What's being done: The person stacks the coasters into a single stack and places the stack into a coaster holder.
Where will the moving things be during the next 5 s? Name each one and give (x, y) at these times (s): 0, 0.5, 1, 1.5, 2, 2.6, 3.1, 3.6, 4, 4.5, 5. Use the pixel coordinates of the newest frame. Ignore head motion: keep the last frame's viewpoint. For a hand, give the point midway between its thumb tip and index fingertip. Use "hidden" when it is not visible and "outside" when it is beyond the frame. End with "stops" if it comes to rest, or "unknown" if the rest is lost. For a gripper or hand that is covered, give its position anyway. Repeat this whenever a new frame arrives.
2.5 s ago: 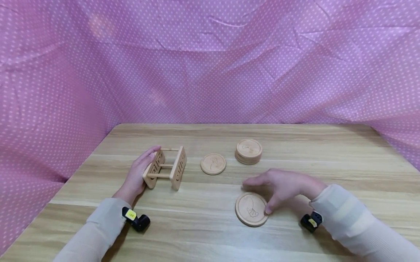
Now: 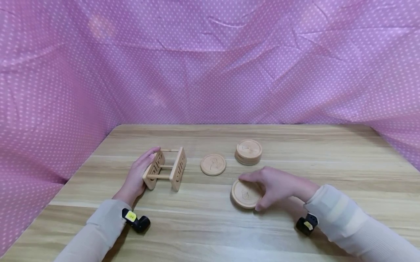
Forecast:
round wooden coaster: (247, 193) (247, 171) (248, 155) (250, 149) stops
right hand: (245, 192) (245, 170) (246, 156) (247, 149) (247, 152) (246, 152) (246, 154) (242, 150) (235, 144) (224, 149) (213, 155)

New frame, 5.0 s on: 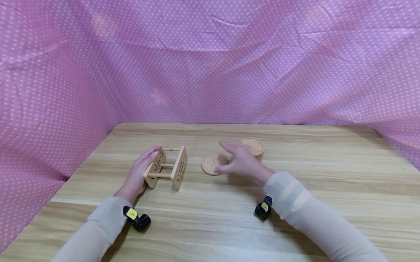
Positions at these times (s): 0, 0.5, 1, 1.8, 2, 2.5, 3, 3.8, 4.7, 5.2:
round wooden coaster: (214, 164) (214, 164) (214, 165) (214, 165) (214, 165) (214, 165) (214, 161) (218, 153) (234, 145) (245, 143)
right hand: (215, 155) (213, 161) (209, 164) (210, 165) (210, 165) (210, 165) (211, 160) (215, 152) (230, 145) (239, 147)

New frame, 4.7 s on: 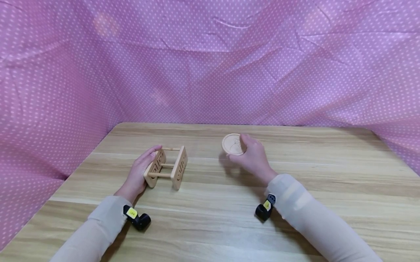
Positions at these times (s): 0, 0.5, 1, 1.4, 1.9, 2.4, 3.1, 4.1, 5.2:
round wooden coaster: (234, 145) (245, 143) (251, 143) (250, 143) (250, 144) (250, 145) (252, 145) (252, 145) hidden
right hand: (230, 145) (239, 147) (248, 143) (249, 143) (248, 143) (246, 145) (257, 148) (251, 153) (250, 153)

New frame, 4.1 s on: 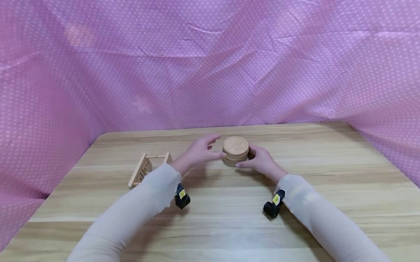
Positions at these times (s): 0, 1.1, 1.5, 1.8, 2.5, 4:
left hand: (221, 144) (234, 145) (233, 145) (233, 145) (229, 144) (221, 145)
right hand: (235, 154) (234, 154) (234, 155) (235, 154) (233, 151) (227, 149)

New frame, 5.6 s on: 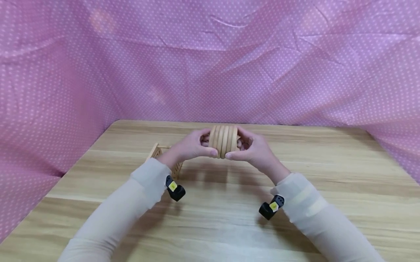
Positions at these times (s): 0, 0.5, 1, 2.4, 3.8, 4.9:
stack of wooden coasters: (223, 141) (202, 148) (181, 148) (157, 147) (159, 154) (160, 157)
left hand: (217, 144) (196, 149) (177, 151) (152, 147) (155, 154) (156, 145)
right hand: (223, 141) (206, 146) (188, 147) (162, 147) (161, 151) (172, 141)

